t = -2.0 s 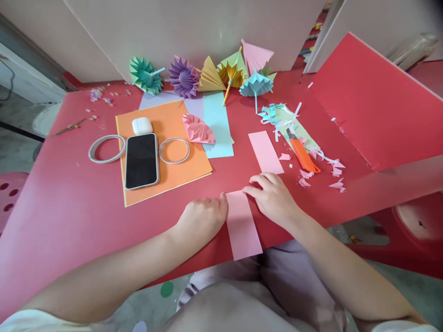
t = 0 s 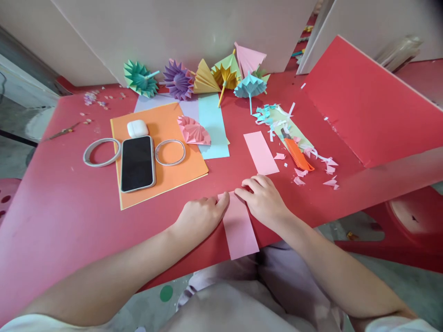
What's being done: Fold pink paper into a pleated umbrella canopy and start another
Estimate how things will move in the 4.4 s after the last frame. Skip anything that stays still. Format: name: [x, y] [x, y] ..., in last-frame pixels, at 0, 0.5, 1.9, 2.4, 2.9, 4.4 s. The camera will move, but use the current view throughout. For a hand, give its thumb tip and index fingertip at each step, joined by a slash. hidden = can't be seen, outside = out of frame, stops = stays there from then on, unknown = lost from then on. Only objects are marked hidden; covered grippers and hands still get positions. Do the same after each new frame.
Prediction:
pink paper rectangle: [239, 226] [238, 224] [240, 226] [236, 226] [233, 230] [223, 221]
left hand: [217, 205]/[221, 197] [203, 210]/[212, 199] [224, 196]/[223, 196] [223, 197]/[221, 199] [223, 198]/[222, 200] [226, 196]/[220, 169]
right hand: [244, 191]/[237, 193] [255, 189]/[242, 191] [231, 194]/[228, 195] [250, 194]/[249, 195] [239, 195]/[237, 200] [233, 196]/[228, 187]

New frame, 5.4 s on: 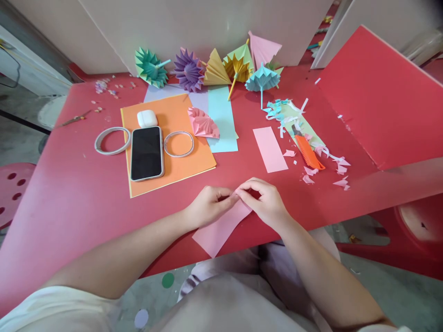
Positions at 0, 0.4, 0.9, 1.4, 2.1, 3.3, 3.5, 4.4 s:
left hand: [239, 195]/[225, 209] [239, 196]/[227, 212] [237, 193]/[233, 206] [241, 197]/[237, 208] [240, 197]/[237, 209] [242, 198]/[231, 213] stops

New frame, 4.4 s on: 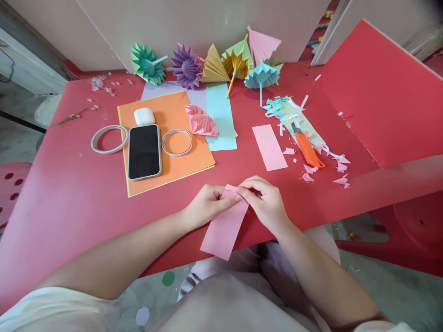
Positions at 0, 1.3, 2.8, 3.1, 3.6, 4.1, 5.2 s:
pink paper rectangle: [225, 224] [222, 225] [226, 219] [240, 196] [234, 196] [211, 172] [222, 161]
pink paper rectangle: [269, 148] [269, 148] [269, 148] [269, 148] [269, 148] [269, 148] [259, 172]
narrow pink paper strip: hidden [229, 190] [231, 182] [257, 162] [284, 150] [295, 151] [288, 154]
left hand: [241, 196]/[229, 210] [241, 196]/[247, 194] [242, 195]/[241, 196] [243, 195]/[236, 206] [238, 190]/[230, 202] [211, 165]/[199, 143] [217, 175]/[219, 168]
right hand: [240, 188]/[239, 194] [238, 189]/[236, 194] [246, 184]/[245, 188] [269, 168]/[267, 171] [298, 155]/[294, 157] [302, 156]/[298, 158] [249, 216]/[252, 192]

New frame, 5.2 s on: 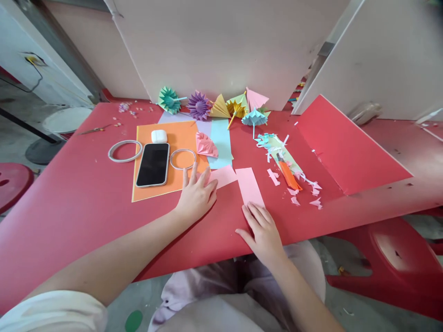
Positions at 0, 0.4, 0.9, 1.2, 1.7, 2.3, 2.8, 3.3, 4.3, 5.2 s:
pink paper rectangle: [250, 189] [249, 218] [269, 206] [243, 205] [246, 208] [239, 209] [249, 212] [250, 220] stops
left hand: [214, 189]/[217, 183] [226, 197]/[228, 185] [241, 197]/[239, 183] [239, 190]/[231, 172] [240, 191]/[237, 180] [238, 188]/[235, 185] [241, 205]/[246, 202] [241, 214]/[244, 211] [240, 215]/[240, 217] [240, 216]/[241, 215]
right hand: [239, 228]/[243, 207] [255, 254]/[246, 246] [283, 232]/[281, 222] [242, 262]/[236, 247] [295, 214]/[292, 201] [244, 186]/[241, 179] [247, 186]/[244, 186] [258, 195]/[250, 195] [254, 196]/[249, 196] [253, 195]/[250, 195]

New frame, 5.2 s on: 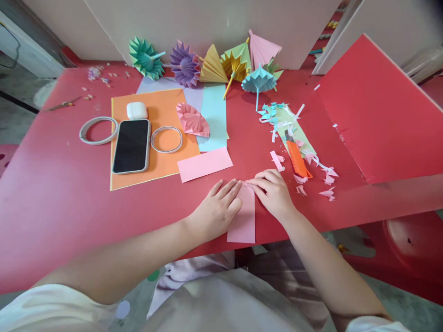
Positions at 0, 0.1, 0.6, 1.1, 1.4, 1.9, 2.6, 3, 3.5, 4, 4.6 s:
right hand: [250, 183]/[245, 183] [247, 184]/[242, 184] [246, 184]/[242, 184] [248, 184]/[243, 183] [249, 183]/[243, 183] [248, 183]/[243, 182] [248, 182]/[240, 182] [250, 181]/[243, 181] [260, 182]/[249, 179] [254, 188]/[246, 185] [254, 189]/[245, 184]

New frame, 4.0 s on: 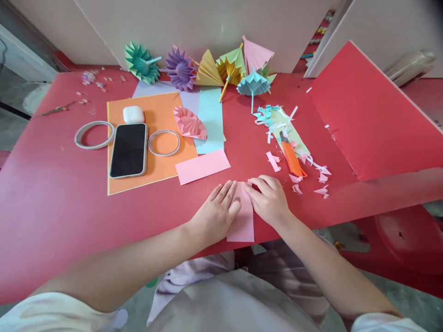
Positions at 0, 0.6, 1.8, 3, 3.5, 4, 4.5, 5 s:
left hand: [231, 211]/[236, 201] [232, 210]/[236, 202] [237, 211]/[237, 204] [236, 207]/[235, 197] [235, 208]/[235, 197] [237, 208]/[240, 185] [238, 208]/[242, 185] [235, 212]/[234, 188]
right hand: [251, 188]/[244, 186] [252, 190]/[243, 185] [261, 185]/[250, 179] [257, 186]/[249, 183] [252, 187]/[243, 183] [254, 185]/[246, 182] [255, 192]/[244, 182] [253, 190]/[248, 181]

